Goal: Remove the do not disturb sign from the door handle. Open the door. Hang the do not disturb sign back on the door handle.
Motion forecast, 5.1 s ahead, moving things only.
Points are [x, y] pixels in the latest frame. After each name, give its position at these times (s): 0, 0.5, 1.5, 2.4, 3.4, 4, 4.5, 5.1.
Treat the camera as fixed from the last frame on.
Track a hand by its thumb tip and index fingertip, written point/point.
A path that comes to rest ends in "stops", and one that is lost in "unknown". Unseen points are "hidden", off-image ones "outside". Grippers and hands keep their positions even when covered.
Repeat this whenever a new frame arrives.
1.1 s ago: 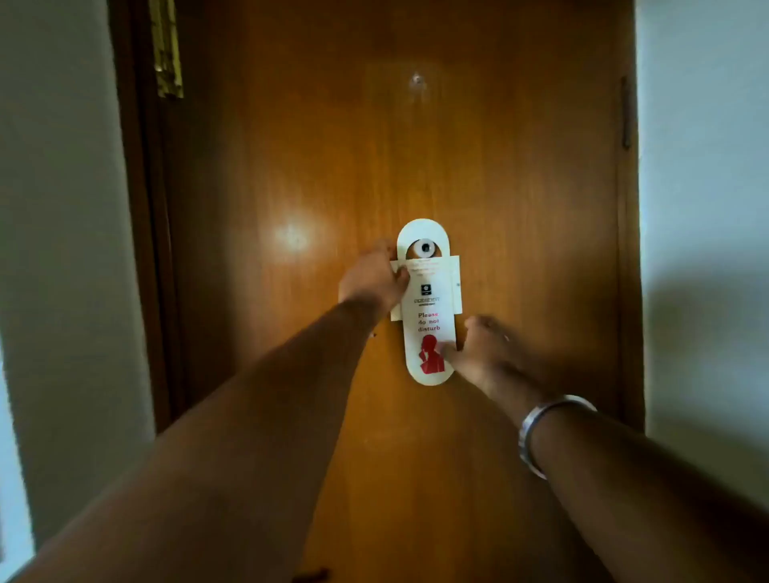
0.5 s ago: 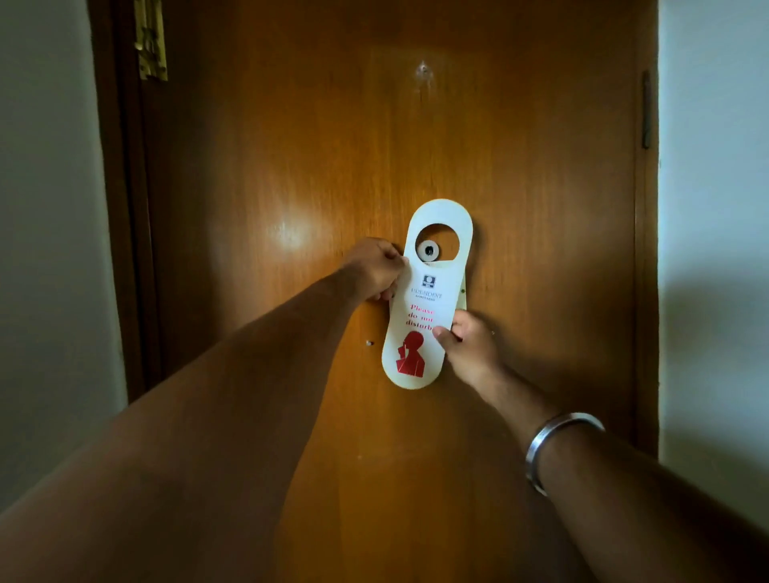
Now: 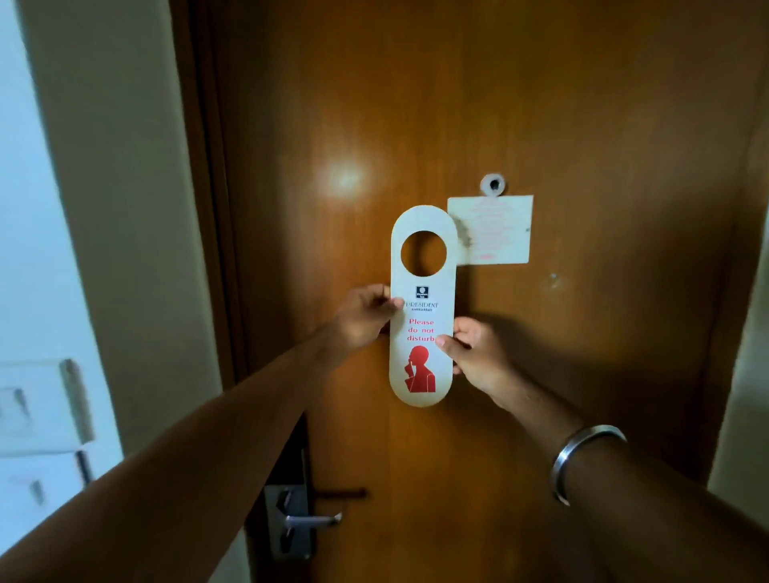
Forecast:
white do not disturb sign: [422, 308] [293, 414] [146, 558] outside outside outside outside hidden
brown wooden door: [481, 337] [481, 337] [395, 442] [414, 562] outside outside outside outside
left hand: [402, 300]/[404, 305] [269, 443]/[278, 433] outside outside outside outside outside unknown
right hand: [437, 335]/[436, 331] [324, 467]/[326, 454] outside/[300, 539] outside unknown

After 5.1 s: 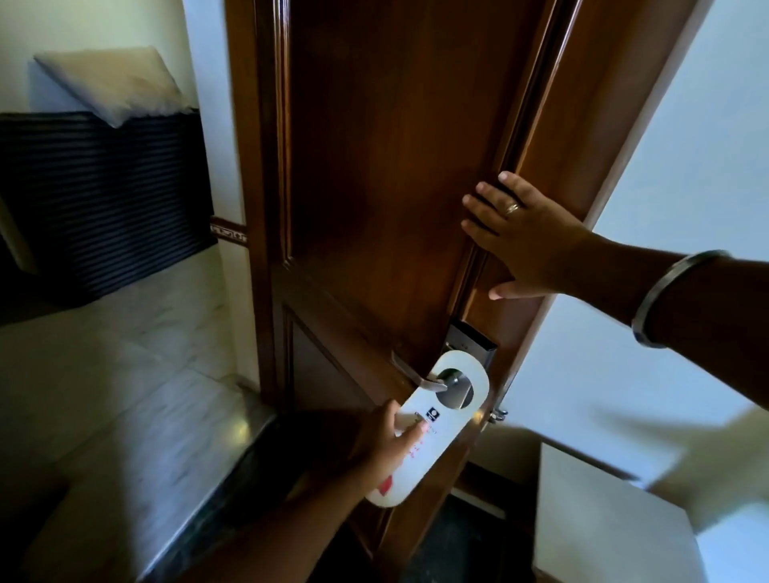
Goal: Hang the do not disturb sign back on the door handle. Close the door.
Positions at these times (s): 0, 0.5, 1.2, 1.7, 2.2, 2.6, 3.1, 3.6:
white do not disturb sign: [425, 427] [440, 412] [440, 412] [440, 412] hidden hidden hidden hidden
brown wooden door: [415, 240] [421, 251] [438, 245] [415, 257] [277, 261] [178, 240] [137, 155] [85, 110]
left hand: [427, 422]/[405, 411] [412, 403]/[382, 382] [480, 373]/[450, 384] [437, 398]/[404, 404] [197, 471]/[186, 426] outside outside outside

